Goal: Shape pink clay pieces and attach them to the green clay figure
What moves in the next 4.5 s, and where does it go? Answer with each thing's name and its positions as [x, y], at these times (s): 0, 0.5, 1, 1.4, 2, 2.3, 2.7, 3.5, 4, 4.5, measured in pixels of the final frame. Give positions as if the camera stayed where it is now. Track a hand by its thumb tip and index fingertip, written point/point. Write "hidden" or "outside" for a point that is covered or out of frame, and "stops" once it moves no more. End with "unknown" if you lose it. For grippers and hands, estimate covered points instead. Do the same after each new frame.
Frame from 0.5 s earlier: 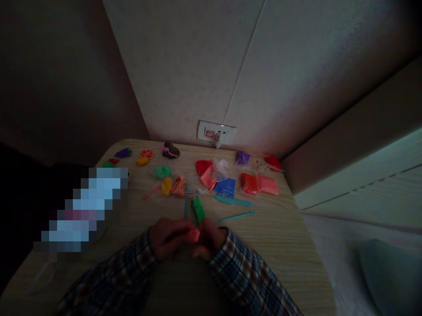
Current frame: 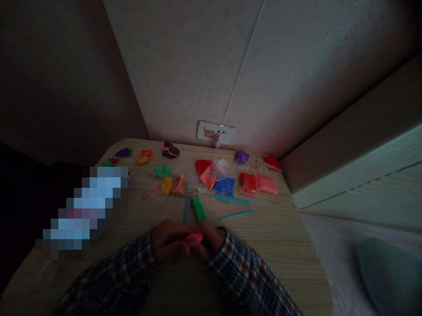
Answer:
pink clay piece: [194, 238] [192, 234] [193, 241] [193, 239] [192, 242] [194, 245] [194, 243] [191, 238] [178, 206] [185, 211]
left hand: [193, 244]/[189, 254] [196, 243]/[189, 241] [192, 239]/[188, 250] [195, 255]/[187, 245] [192, 243]/[189, 255] [195, 243]/[184, 257] [191, 239]/[188, 249] [194, 239]/[188, 246] [182, 208]/[183, 201] [190, 213]/[187, 211]
right hand: [186, 245]/[192, 243] [191, 242]/[191, 242] [187, 251]/[189, 246] [193, 243]/[191, 244] [189, 249]/[187, 240] [184, 254]/[186, 240] [188, 255]/[187, 241] [188, 245]/[189, 234] [191, 223]/[203, 215] [205, 214]/[204, 214]

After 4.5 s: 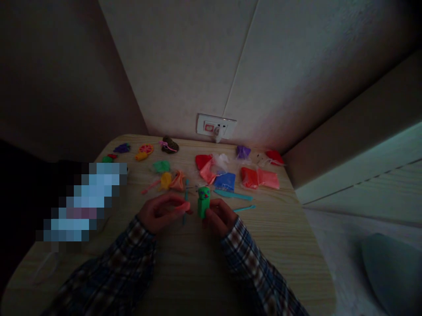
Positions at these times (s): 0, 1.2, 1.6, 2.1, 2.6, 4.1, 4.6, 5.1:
pink clay piece: [184, 206] [185, 202] [185, 204] [180, 207] [177, 200] [172, 206] [172, 204] hidden
left hand: [189, 208]/[186, 206] [187, 204]/[190, 202] [184, 204]/[187, 202] [185, 215]/[185, 197] [180, 203]/[186, 200] [174, 202]/[180, 212] [172, 198]/[180, 211] unknown
right hand: [204, 209]/[204, 209] [201, 211]/[203, 210] [202, 209]/[205, 209] [202, 209]/[205, 209] [202, 210]/[205, 208] [205, 207]/[209, 206] [206, 214]/[210, 212] [196, 224]/[210, 198]

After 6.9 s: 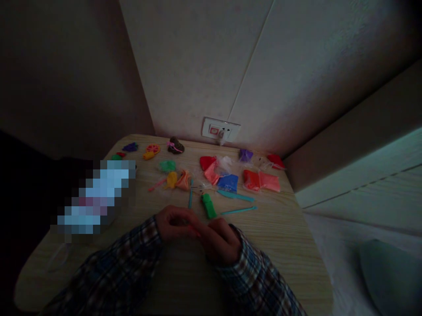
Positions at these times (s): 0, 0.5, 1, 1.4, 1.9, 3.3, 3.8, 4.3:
pink clay piece: [196, 233] [196, 233] [198, 228] [199, 230] [199, 232] [201, 223] [200, 222] [201, 228]
right hand: [200, 234]/[192, 221] [198, 231]/[192, 226] [198, 229]/[195, 218] [197, 231]/[195, 219] [199, 232]/[195, 224] [204, 225]/[203, 219] [201, 226]/[200, 216] [200, 227]/[196, 223]

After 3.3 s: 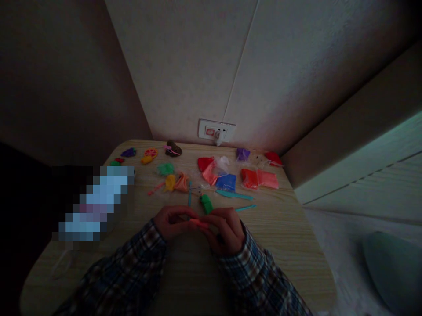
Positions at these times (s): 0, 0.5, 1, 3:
pink clay piece: [199, 224] [197, 223] [199, 228] [193, 210]
right hand: [202, 226]/[201, 220] [199, 227]/[197, 217] [198, 228]/[195, 224] [206, 212]/[205, 213]

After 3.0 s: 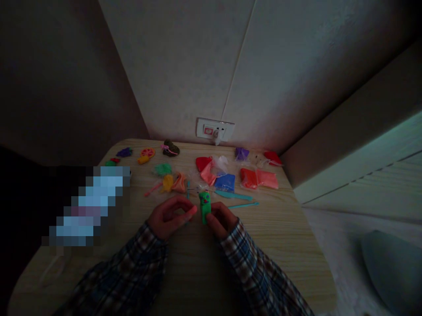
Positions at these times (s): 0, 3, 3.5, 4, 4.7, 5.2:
left hand: [196, 214]/[191, 211] [192, 218]/[195, 211] [194, 218]/[197, 212] [194, 219]/[199, 212] [194, 215]/[194, 211] [191, 217]/[198, 211]

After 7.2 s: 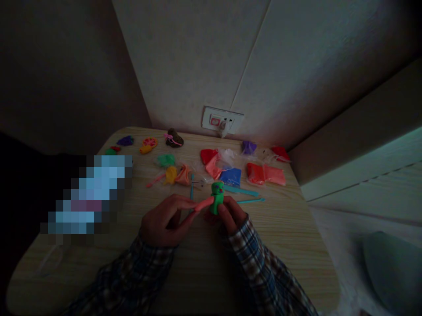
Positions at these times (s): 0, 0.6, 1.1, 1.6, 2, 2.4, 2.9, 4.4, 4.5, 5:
pink clay piece: [204, 204] [199, 206] [200, 206] [198, 207] [200, 207] [200, 212] [204, 212] stops
green clay figure: [217, 197] [213, 199] [214, 199] [212, 200] [213, 202] [211, 204] [215, 207] stops
clear bag of pink clay: [212, 167] [212, 167] [212, 167] [212, 167] [212, 167] [212, 167] [212, 167] [222, 171] [228, 169] [188, 173]
blue sculpting stick: [191, 190] [191, 190] [191, 190] [191, 190] [191, 190] [191, 190] [191, 190] [185, 202] stops
left hand: [196, 211]/[197, 208] [197, 210]/[200, 205] [197, 211]/[199, 205] [202, 215]/[201, 200] [192, 205]/[191, 194] [186, 199]/[186, 193] [200, 219]/[201, 203] [190, 185]/[190, 179] [201, 184]/[197, 170] [189, 182]/[189, 174]
right hand: [218, 203]/[212, 204] [213, 207]/[210, 207] [215, 206]/[210, 206] [212, 208]/[209, 207] [214, 210]/[214, 208] [212, 210]/[218, 214] [212, 223]/[224, 204] [238, 169]/[236, 166] [247, 172]/[247, 171] [251, 186]/[245, 180]

